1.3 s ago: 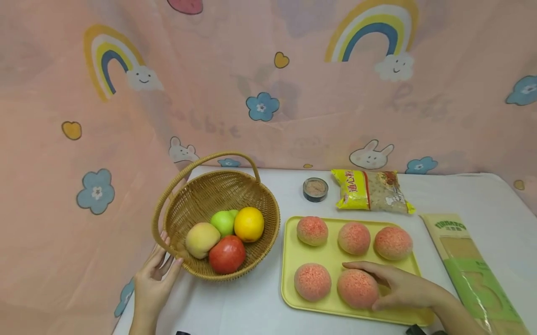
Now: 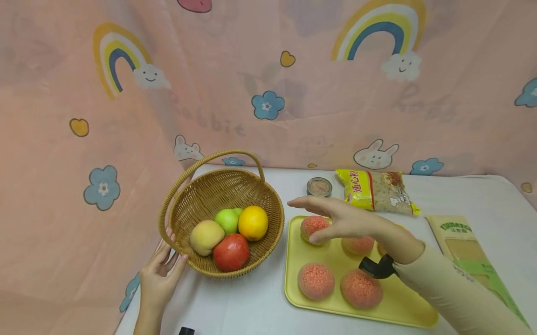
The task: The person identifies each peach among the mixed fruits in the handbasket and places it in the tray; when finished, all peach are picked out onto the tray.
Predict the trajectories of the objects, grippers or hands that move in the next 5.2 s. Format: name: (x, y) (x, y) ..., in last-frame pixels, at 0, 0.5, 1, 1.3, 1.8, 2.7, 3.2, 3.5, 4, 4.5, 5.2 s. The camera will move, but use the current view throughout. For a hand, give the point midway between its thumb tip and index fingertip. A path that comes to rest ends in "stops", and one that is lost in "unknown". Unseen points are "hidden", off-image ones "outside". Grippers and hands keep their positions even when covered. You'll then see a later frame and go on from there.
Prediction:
yellow peach with red blush: (207, 237) (207, 237) (207, 237) (207, 237) (207, 237) (204, 238) (202, 235) (202, 230) (200, 216) (216, 206) (298, 223)
right hand: (305, 219) (263, 209) (224, 201) (212, 204) (211, 221) (211, 233) (210, 228) (211, 226) (209, 213) (224, 203) (304, 220)

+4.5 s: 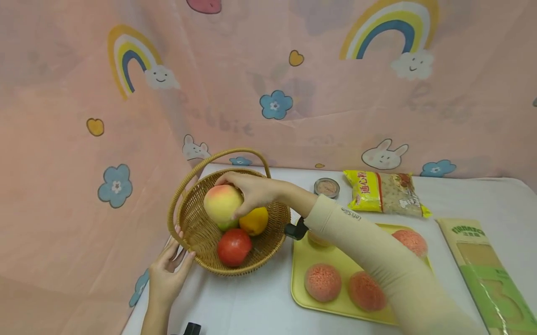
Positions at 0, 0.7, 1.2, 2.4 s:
yellow peach with red blush: (224, 205) (306, 222) (382, 248) (417, 294)
right hand: (232, 202) (312, 220) (387, 246) (421, 290)

